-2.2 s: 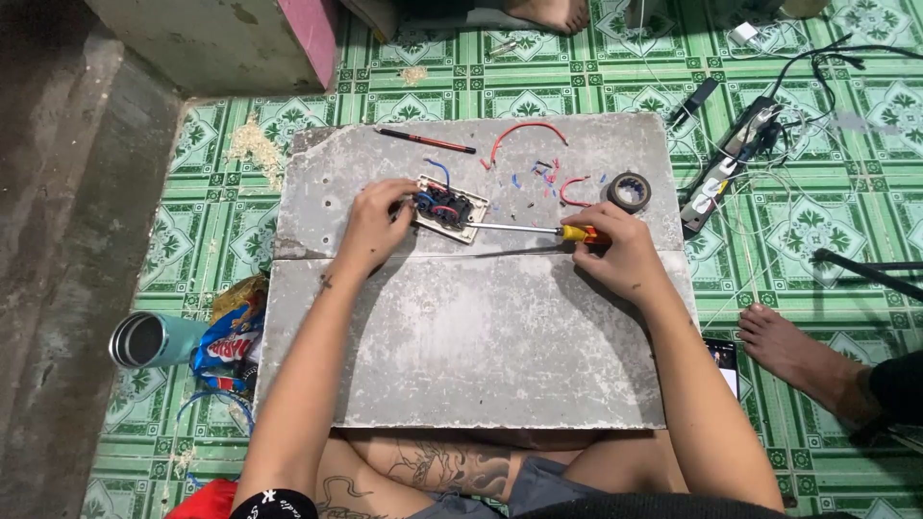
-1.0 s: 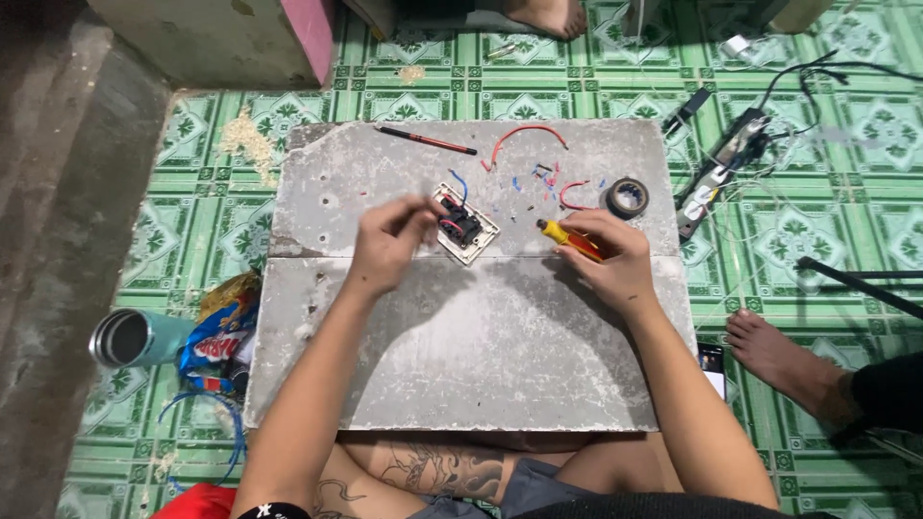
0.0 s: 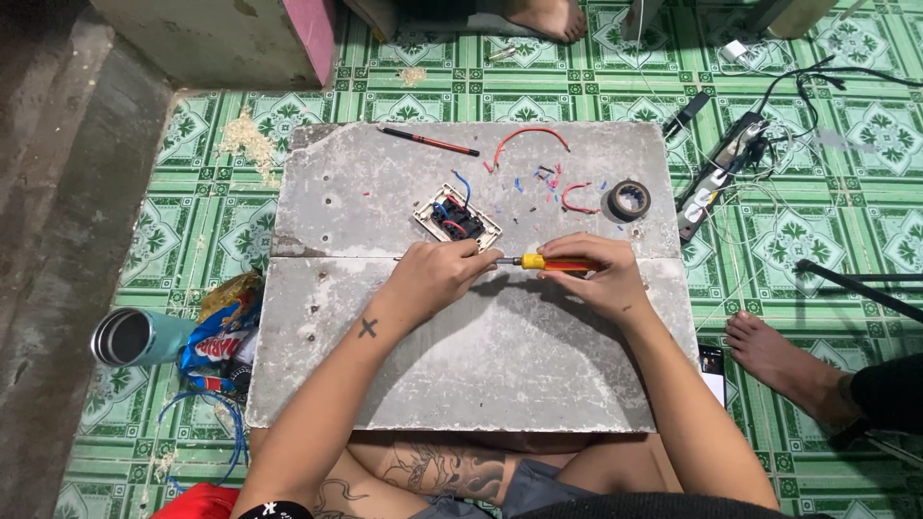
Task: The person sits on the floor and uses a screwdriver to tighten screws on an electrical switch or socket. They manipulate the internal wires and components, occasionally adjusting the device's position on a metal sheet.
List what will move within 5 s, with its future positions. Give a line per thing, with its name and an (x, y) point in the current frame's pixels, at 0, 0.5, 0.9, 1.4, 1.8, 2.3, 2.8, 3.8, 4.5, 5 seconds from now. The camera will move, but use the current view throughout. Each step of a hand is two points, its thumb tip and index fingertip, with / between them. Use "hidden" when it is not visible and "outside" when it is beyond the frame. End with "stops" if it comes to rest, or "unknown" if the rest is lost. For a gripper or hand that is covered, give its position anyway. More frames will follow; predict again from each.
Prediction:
yellow and red screwdriver: (516, 261) (514, 267) (516, 264) (558, 229) (475, 198) (466, 195) (466, 188) (466, 189) (461, 192) (472, 191)
left hand: (491, 264)/(495, 255) (493, 270)/(497, 266) (502, 272)/(509, 263) (451, 214)/(455, 193) (464, 233)/(462, 220) (463, 238)/(464, 227) (463, 241)/(464, 231) (465, 240)/(464, 231) (463, 242)/(464, 230) (459, 245)/(442, 212)
right hand: (541, 270)/(545, 258) (537, 275)/(535, 268) (538, 273)/(546, 251) (579, 225)/(626, 173) (463, 189)/(458, 141) (457, 183)/(439, 140) (453, 177)/(443, 135) (457, 177)/(443, 133) (460, 176)/(434, 127) (480, 166)/(456, 118)

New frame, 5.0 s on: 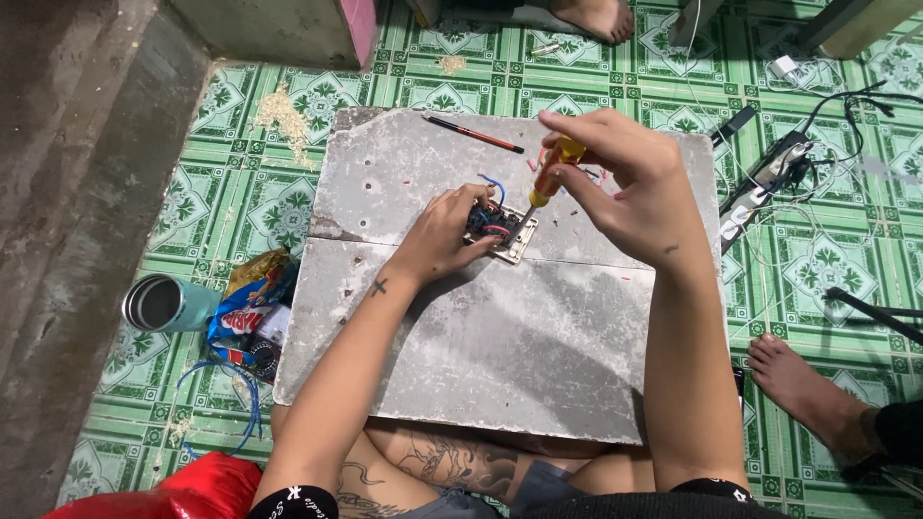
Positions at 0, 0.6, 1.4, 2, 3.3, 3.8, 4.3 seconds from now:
left hand: (496, 243)/(485, 208) (496, 252)/(486, 201) (499, 255)/(495, 177) (503, 254)/(498, 176) stops
right hand: (552, 168)/(540, 116) (555, 170)/(544, 113) (546, 170)/(536, 115) (547, 168)/(535, 125) (539, 185)/(517, 120) (532, 199)/(510, 132) (537, 188)/(517, 129)

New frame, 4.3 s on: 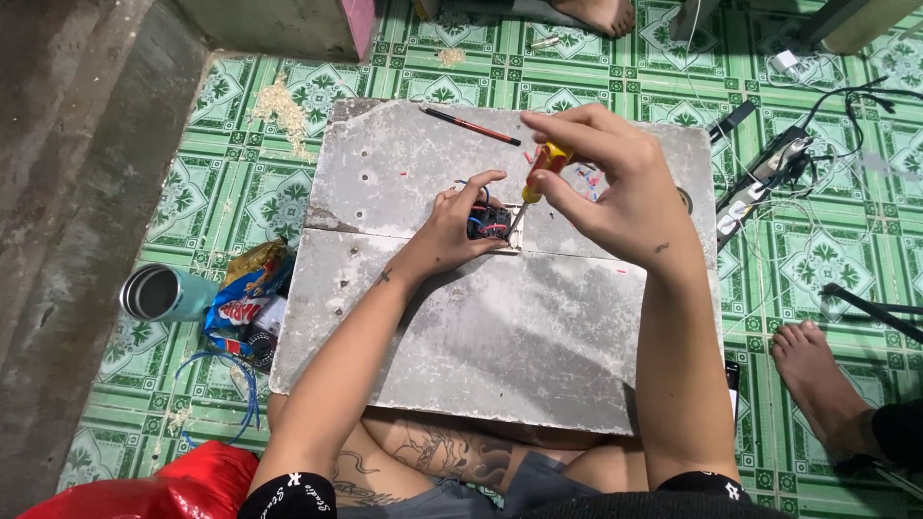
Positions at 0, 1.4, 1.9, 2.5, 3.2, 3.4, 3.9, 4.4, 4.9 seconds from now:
right hand: (540, 181)/(522, 120) (559, 169)/(532, 112) (561, 172)/(537, 107) (556, 180)/(536, 104) (552, 172)/(519, 120) (531, 174)/(519, 132) (537, 174)/(523, 125) (552, 176)/(529, 120) (554, 176)/(527, 125)

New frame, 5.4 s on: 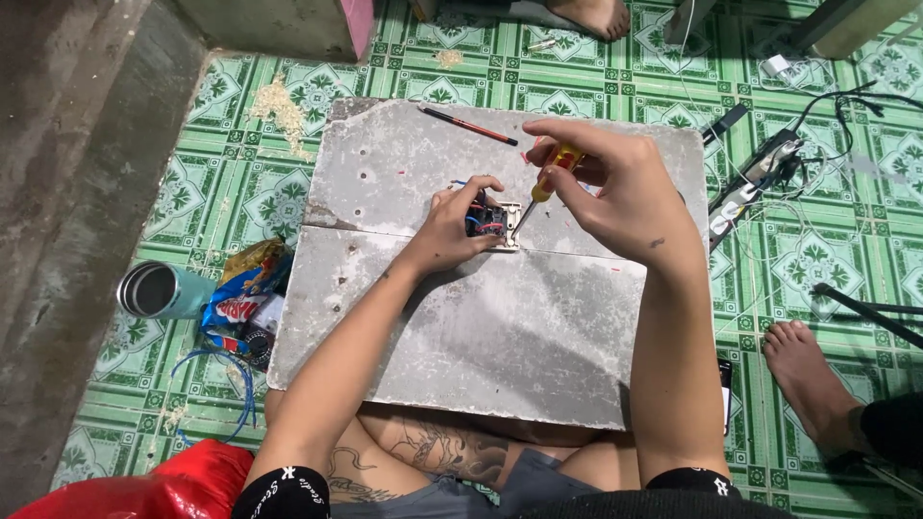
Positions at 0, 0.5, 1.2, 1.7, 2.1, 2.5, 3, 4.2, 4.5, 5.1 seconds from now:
yellow and red screwdriver: (542, 189) (546, 189) (585, 173) (583, 174) (543, 206) stops
right hand: (551, 177)/(528, 128) (557, 176)/(532, 124) (599, 162)/(595, 121) (606, 178)/(623, 164) (577, 233)/(570, 213) (523, 251)/(522, 233) stops

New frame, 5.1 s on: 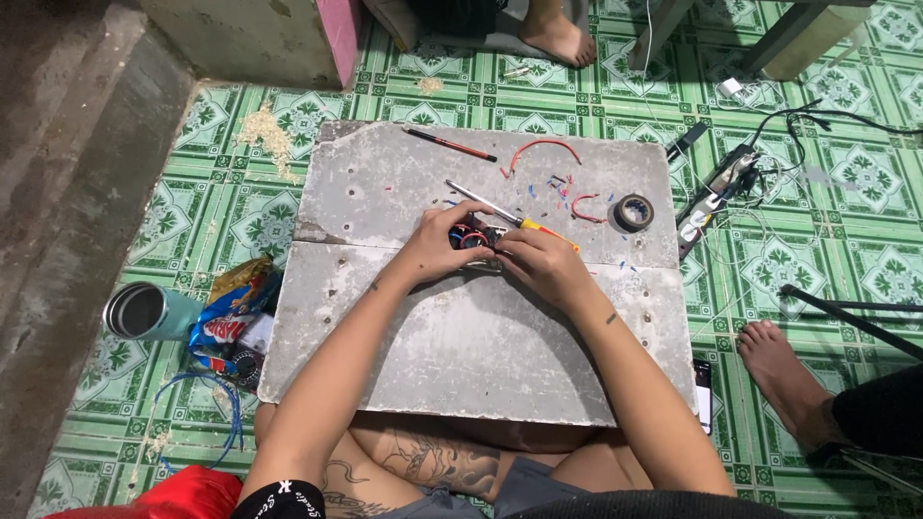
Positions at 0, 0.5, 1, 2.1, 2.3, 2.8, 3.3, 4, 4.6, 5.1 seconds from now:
right hand: (504, 258)/(499, 246) (503, 261)/(499, 251) (503, 258)/(498, 254) (504, 261)/(498, 253) (506, 260)/(499, 251) (505, 261)/(498, 247) (504, 260)/(498, 246) (504, 265)/(503, 252) (505, 265)/(505, 256) (524, 449)/(547, 450)

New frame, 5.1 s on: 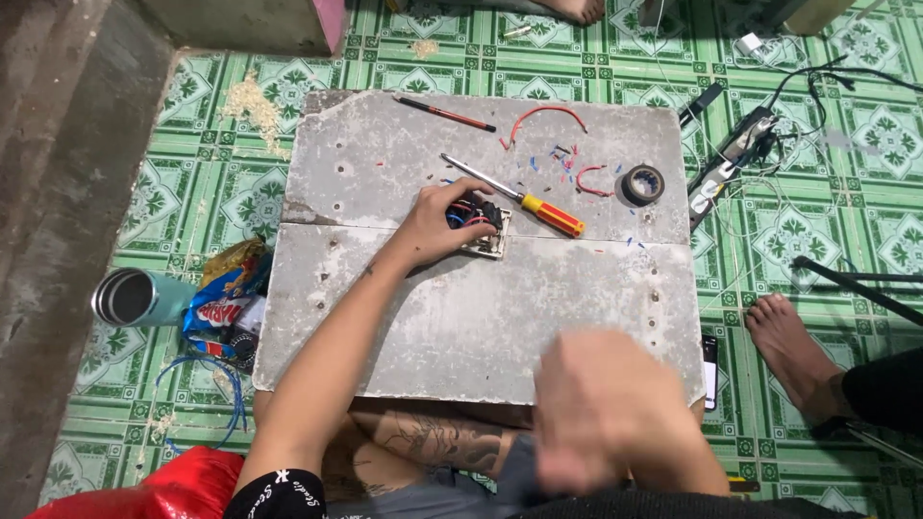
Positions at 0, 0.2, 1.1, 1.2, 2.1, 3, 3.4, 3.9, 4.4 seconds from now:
left hand: (490, 234)/(489, 194) (490, 233)/(486, 199) (492, 227)/(496, 200) (491, 233)/(496, 204) (498, 239)/(498, 200) (497, 245)/(497, 203) (498, 240)/(496, 205) stops
right hand: (525, 445)/(549, 444) (579, 515)/(564, 495) (497, 233)/(489, 218) (497, 233)/(492, 217) (505, 238)/(498, 222) (508, 243)/(503, 217) (509, 234)/(502, 217) (513, 232)/(504, 194) (507, 232)/(504, 192)

